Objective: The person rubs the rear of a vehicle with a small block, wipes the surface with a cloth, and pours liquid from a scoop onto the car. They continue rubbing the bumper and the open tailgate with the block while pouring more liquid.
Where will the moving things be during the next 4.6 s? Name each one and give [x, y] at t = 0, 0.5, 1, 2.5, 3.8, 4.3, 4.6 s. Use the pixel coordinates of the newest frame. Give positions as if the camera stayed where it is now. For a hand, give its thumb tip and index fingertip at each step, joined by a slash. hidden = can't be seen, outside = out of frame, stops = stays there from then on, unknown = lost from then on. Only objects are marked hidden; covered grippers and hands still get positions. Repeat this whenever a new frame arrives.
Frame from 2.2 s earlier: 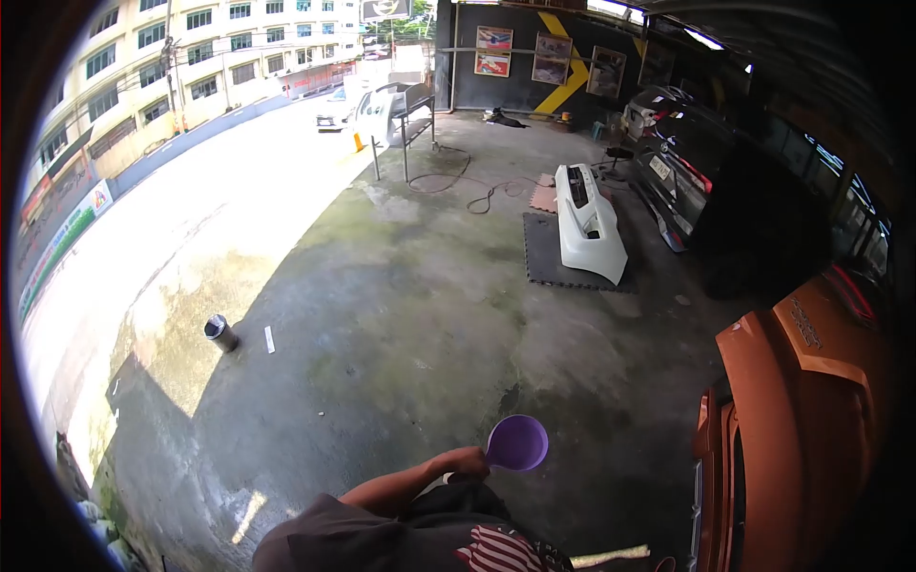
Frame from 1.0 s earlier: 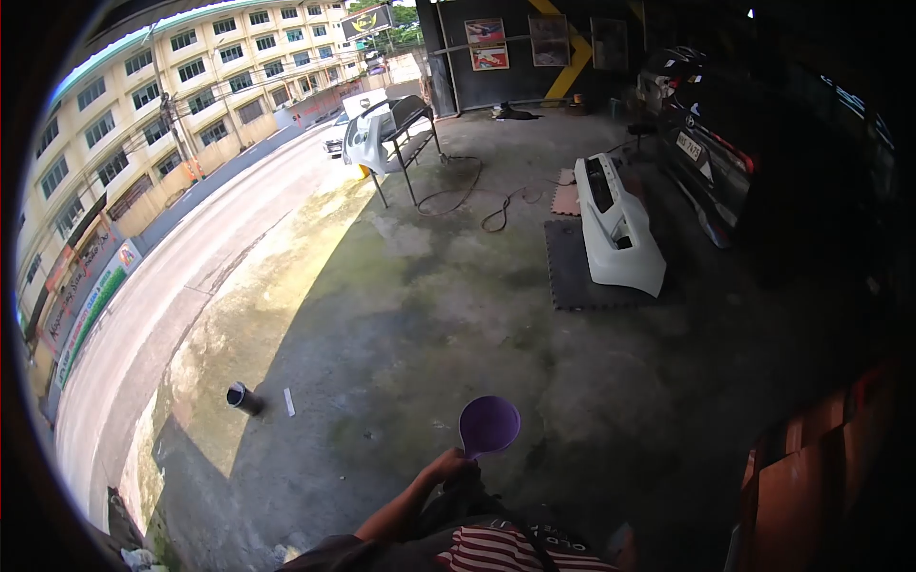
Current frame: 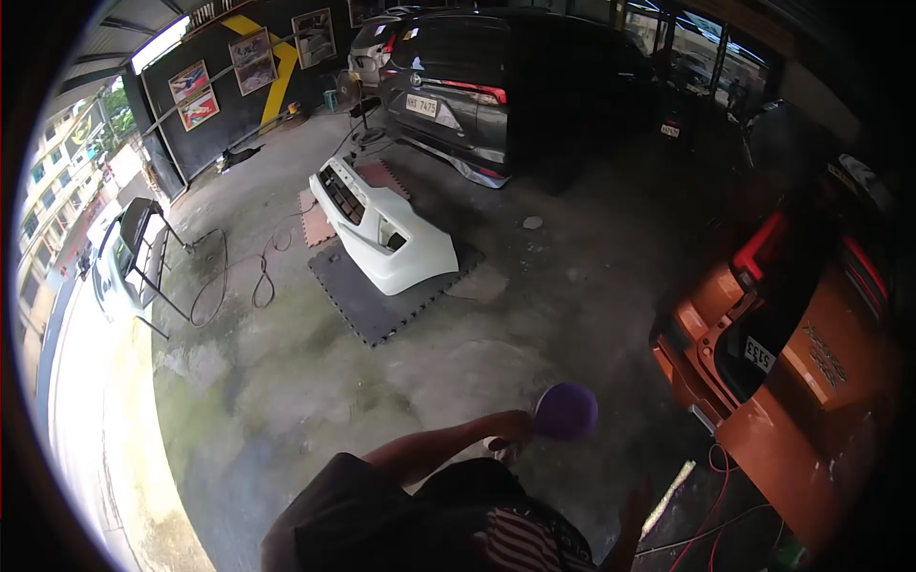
purple plastic scoop: [565, 412] [651, 464] [662, 518] [655, 453] [651, 455] [654, 449] [690, 483]
small blue sanding block: hidden hidden [689, 520] [800, 521] [806, 526] [805, 519] hidden
crumpled beige cloth: hidden [574, 482] [598, 524] [599, 480] [597, 492] [601, 483] [607, 497]
left hand: [528, 444]/[525, 442] [600, 482]/[598, 477] [619, 524]/[620, 523] [620, 468]/[616, 467] [616, 477]/[613, 476] [618, 471]/[613, 470] [656, 514]/[650, 514]
right hand: [627, 491]/[639, 475] [631, 472]/[645, 453] [694, 525]/[704, 508] [806, 504]/[812, 517] unknown

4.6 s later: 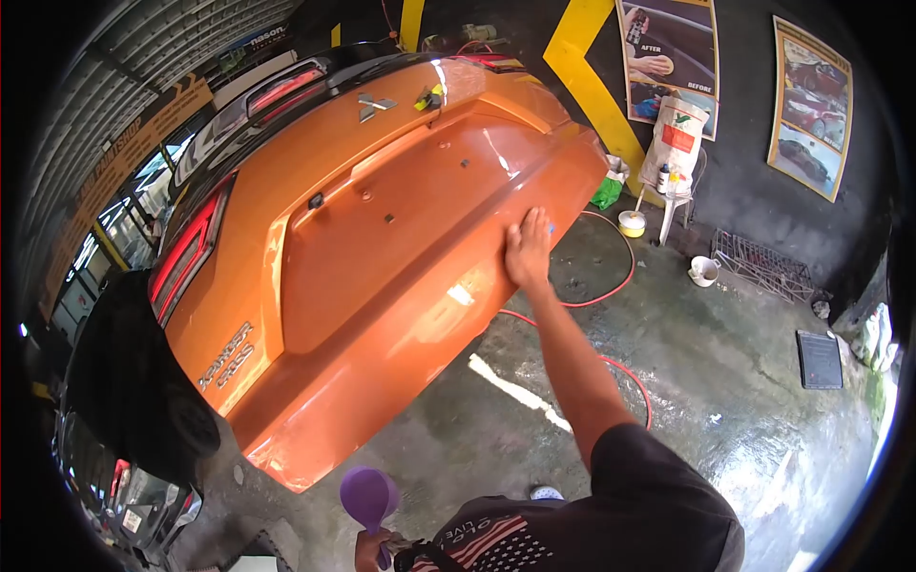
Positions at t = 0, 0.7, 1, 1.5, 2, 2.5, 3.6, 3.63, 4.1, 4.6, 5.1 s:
purple plastic scoop: [369, 496] [392, 494] [393, 491] [401, 485] [405, 478] [405, 469] [435, 435] [436, 435] [458, 421] [486, 416] [471, 452]
small blue sanding block: [535, 233] [573, 214] [550, 233] [560, 200] [564, 181] [554, 185] [486, 271] [496, 255] [493, 340] [489, 404] [477, 433]
crumpled beige cloth: [397, 551] [436, 541] [438, 538] [447, 534] [450, 528] [449, 521] [457, 495] [458, 495] [469, 483] [481, 483] [459, 510]
left hand: [392, 538]/[396, 538] [415, 527]/[417, 529] [418, 526]/[421, 526] [427, 523]/[428, 524] [432, 516]/[433, 517] [429, 506]/[431, 508] [445, 477]/[447, 477] [445, 476]/[447, 476] [461, 465]/[459, 467] [479, 463]/[477, 465] [457, 494]/[458, 493]
right hand: [506, 237]/[532, 216] [547, 216]/[567, 199] [532, 235]/[549, 209] [542, 203]/[556, 185] [545, 186]/[558, 170] [534, 184]/[550, 170] [473, 284]/[486, 246] [475, 282]/[485, 243] [492, 395]/[485, 366] [486, 427]/[482, 411] [487, 419]/[483, 413]

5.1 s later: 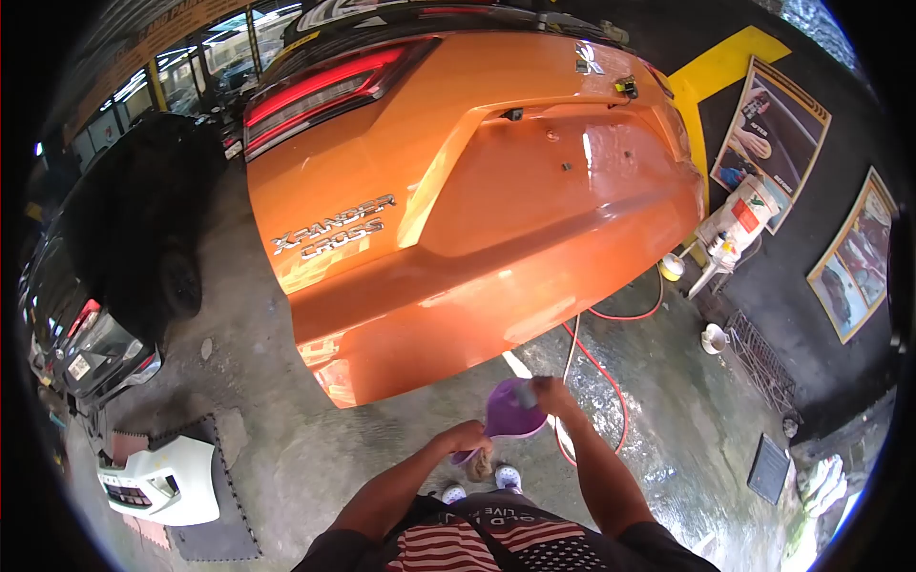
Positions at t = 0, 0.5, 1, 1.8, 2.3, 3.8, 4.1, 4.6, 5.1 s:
purple plastic scoop: [514, 410] [441, 403] [390, 417] [397, 414] [392, 425] [313, 403] [314, 404] [307, 401] [302, 402]
small blue sanding block: [525, 395] [540, 301] [568, 277] [542, 289] [591, 241] [510, 319] [400, 362] [414, 343] [443, 313]
crumpled beige cloth: [479, 465] [424, 466] [396, 480] [412, 481] [409, 491] [293, 459] [293, 458] [286, 455] [282, 456]
left hand: [487, 448]/[482, 447] [426, 446]/[423, 444] [387, 462]/[389, 461] [398, 460]/[399, 459] [396, 473]/[397, 472] [293, 441]/[296, 441] [293, 438]/[296, 438] [287, 437]/[289, 436] [283, 439]/[286, 438]
right hand: [542, 384]/[537, 377] [528, 302]/[554, 274] [554, 274]/[585, 248] [516, 303]/[546, 262] [559, 250]/[591, 222] [485, 310]/[530, 304] [379, 356]/[428, 341] [377, 348]/[423, 334] [406, 309]/[460, 301]

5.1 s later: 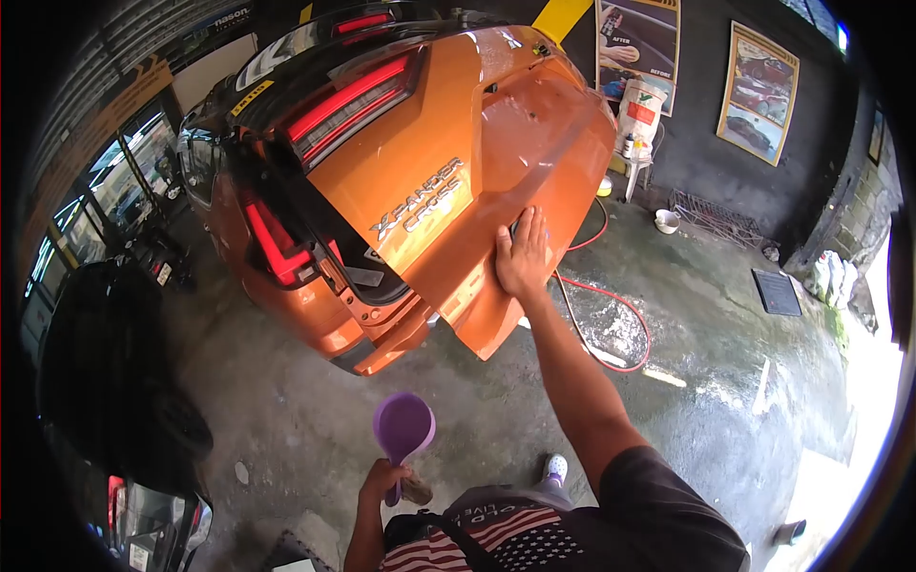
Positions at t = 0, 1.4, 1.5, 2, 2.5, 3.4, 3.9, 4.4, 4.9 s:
purple plastic scoop: [404, 426] [416, 418] [415, 420] [418, 424] [437, 413] [465, 406] [453, 416] [440, 421] [430, 429]
small blue sanding block: [525, 229] [490, 245] [521, 205] [516, 224] [519, 240] [601, 155] [544, 172] [537, 184] [537, 182]
crumpled beige cloth: [417, 490] [428, 482] [429, 483] [433, 487] [455, 476] [484, 469] [467, 479] [457, 483] [445, 490]
left hand: [408, 473]/[408, 472] [418, 467]/[419, 466] [419, 466]/[419, 466] [422, 469]/[423, 469] [444, 460]/[444, 458] [477, 451]/[474, 454] [462, 464]/[461, 463] [449, 470]/[448, 469] [439, 474]/[438, 475]
right hand: [497, 240]/[530, 216] [472, 256]/[493, 220] [492, 219]/[517, 192] [487, 238]/[511, 207] [510, 232]/[532, 201] [617, 141]/[598, 142] [547, 185]/[532, 173] [541, 197]/[528, 182] [542, 193]/[530, 177]

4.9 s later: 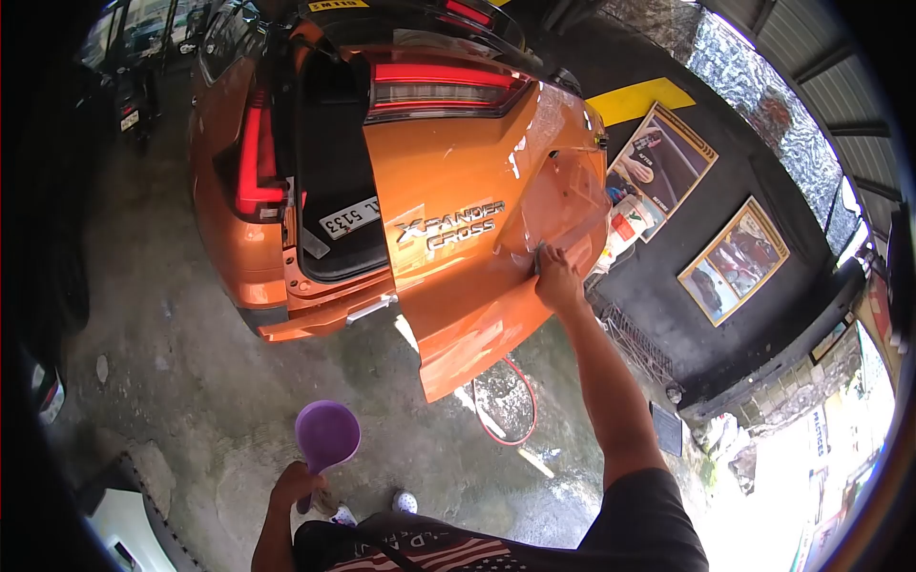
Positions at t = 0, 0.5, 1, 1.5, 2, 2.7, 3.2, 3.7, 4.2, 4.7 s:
purple plastic scoop: [326, 435] [317, 431] [303, 427] [312, 400] [318, 399] [320, 404] [324, 404] [359, 407] [434, 432] [432, 437]
small blue sanding block: [545, 259] [539, 262] [542, 264] [542, 260] [533, 260] [539, 253] [541, 258] [531, 358] [514, 389] [499, 416]
crumpled beige cloth: [323, 502] [315, 500] [305, 494] hidden hidden [299, 468] [304, 467] [322, 459] [373, 473] [374, 476]
left hand: [322, 484]/[319, 484] [313, 483]/[310, 480] [301, 476]/[301, 478] [307, 446]/[304, 448] [304, 445]/[303, 448] [299, 448]/[299, 452] [303, 449]/[305, 451] [333, 446]/[330, 444] [389, 462]/[380, 456] [390, 462]/[382, 457]
right hand: [545, 271]/[541, 250] [537, 277]/[541, 257] [544, 273]/[539, 258] [544, 276]/[545, 251] [531, 274]/[533, 267] [522, 274]/[522, 269] [534, 273]/[539, 261] [524, 387]/[521, 363] [410, 438]/[414, 426] [502, 416]/[504, 404]

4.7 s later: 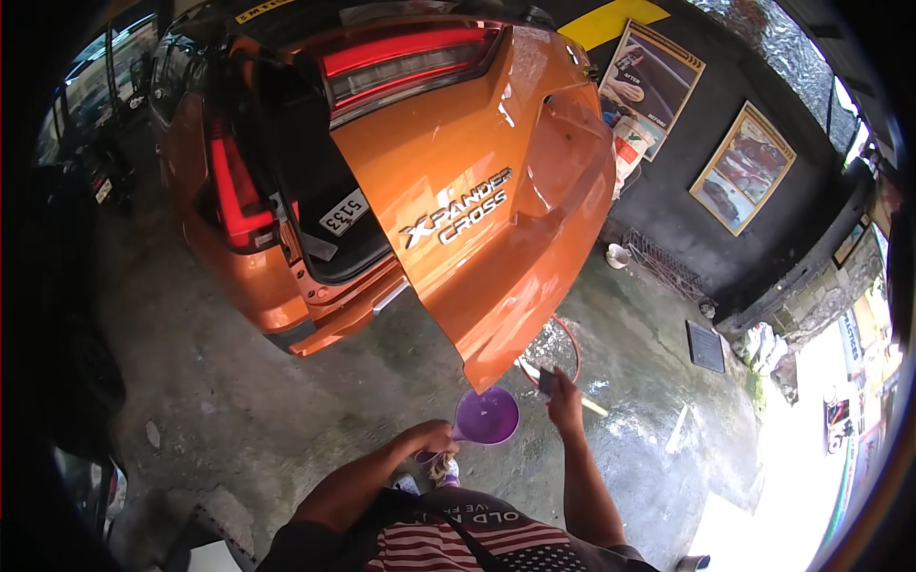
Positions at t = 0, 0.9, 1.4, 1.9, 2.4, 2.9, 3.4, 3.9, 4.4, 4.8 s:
purple plastic scoop: [487, 416] [398, 407] [380, 410] [366, 415] [371, 420] [372, 425] [380, 428] [450, 428] [566, 374] [566, 325]
small blue sanding block: [548, 382] [520, 286] [542, 262] [535, 272] [489, 310] [478, 319] [482, 339] hidden hidden hidden
crumpled beige cloth: [439, 468] [378, 468] [368, 473] [359, 477] [366, 484] [367, 490] [434, 471] [495, 447] [546, 422] [549, 372]
left hand: [452, 451]/[442, 447] [382, 450]/[376, 447] [368, 456]/[364, 455] [358, 465]/[357, 464] [364, 469]/[364, 469] [366, 475]/[363, 474] [371, 476]/[369, 475] [429, 470]/[427, 470] [549, 408]/[545, 411] [555, 358]/[550, 361]
right hand: [551, 381]/[551, 368] [526, 300]/[524, 258] [535, 287]/[535, 245] [523, 301]/[527, 263] [490, 331]/[487, 291] [485, 344]/[481, 303] [486, 380]/[473, 339] [555, 502]/[554, 501] [610, 378]/[605, 368] [606, 309]/[598, 297]

